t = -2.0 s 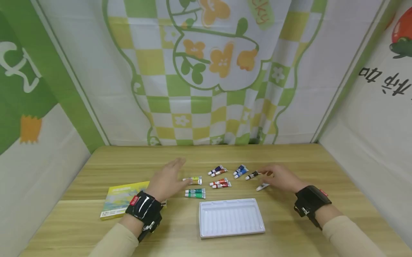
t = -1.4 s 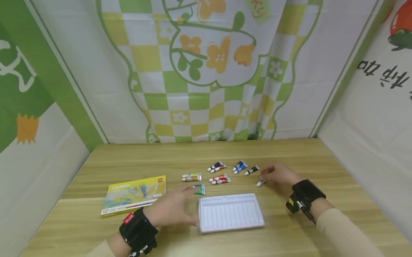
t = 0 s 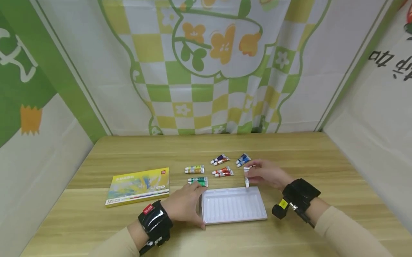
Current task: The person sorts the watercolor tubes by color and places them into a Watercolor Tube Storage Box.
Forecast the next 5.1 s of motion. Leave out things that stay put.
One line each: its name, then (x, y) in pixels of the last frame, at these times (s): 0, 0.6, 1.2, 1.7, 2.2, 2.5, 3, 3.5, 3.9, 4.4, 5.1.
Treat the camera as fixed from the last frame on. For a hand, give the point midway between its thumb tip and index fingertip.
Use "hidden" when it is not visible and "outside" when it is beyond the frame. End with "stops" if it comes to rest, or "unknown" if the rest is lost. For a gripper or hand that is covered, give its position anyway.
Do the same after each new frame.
white paint tube: (247, 177) (213, 203) (209, 207) stops
right hand: (239, 170) (207, 191) (200, 198) (201, 201) (201, 204) (201, 204) (201, 206) (201, 206) (203, 210) (213, 194) (247, 156)

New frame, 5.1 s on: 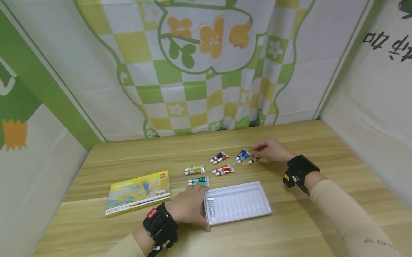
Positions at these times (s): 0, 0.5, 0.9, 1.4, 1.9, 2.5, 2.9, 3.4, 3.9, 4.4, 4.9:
black paint tube: (254, 159) (255, 158) (253, 159) (248, 165) (238, 179) (224, 198) (220, 202) (216, 205) stops
right hand: (246, 152) (248, 158) (247, 159) (242, 165) (235, 180) (219, 193) (214, 192) (207, 194) (206, 197) (207, 202) (206, 204)

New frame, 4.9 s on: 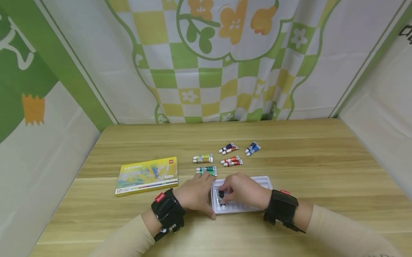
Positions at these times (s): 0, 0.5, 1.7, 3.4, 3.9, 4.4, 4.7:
light blue paint tube: (254, 150) (254, 150) (251, 153) (251, 153) (251, 148) (241, 168) (235, 180)
right hand: (214, 195) (214, 195) (244, 150) (249, 151) (248, 142) (235, 158) (229, 169)

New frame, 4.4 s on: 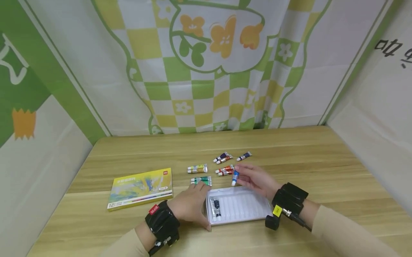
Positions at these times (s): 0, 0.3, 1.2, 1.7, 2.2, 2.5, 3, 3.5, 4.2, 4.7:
light blue paint tube: (236, 176) (229, 188) (223, 205) stops
right hand: (229, 166) (224, 177) (215, 193) (213, 196) (214, 205) (215, 207) (214, 206) (215, 205) (225, 179) (238, 150)

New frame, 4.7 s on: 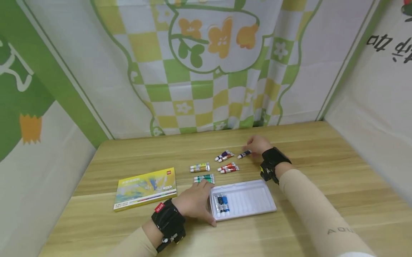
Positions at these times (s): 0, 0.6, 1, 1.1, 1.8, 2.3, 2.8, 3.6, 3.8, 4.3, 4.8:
dark blue paint tube: (245, 154) (245, 154) (249, 153) (249, 153) (239, 162) (233, 183) (231, 199) stops
right hand: (239, 147) (238, 150) (240, 149) (240, 147) (232, 155) (226, 173) (222, 187) (223, 198) (224, 200) stops

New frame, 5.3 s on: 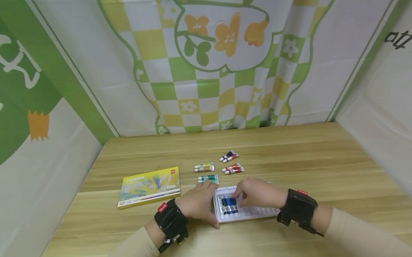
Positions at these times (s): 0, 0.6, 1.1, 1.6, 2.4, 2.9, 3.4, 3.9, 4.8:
purple paint tube: (228, 155) (228, 155) (226, 156) (224, 157) (225, 153) (226, 149) (227, 149) (233, 160) (246, 185)
right hand: (229, 200) (228, 154) (224, 152) (223, 154) (224, 153) (224, 144) (225, 142) (226, 151) (231, 170)

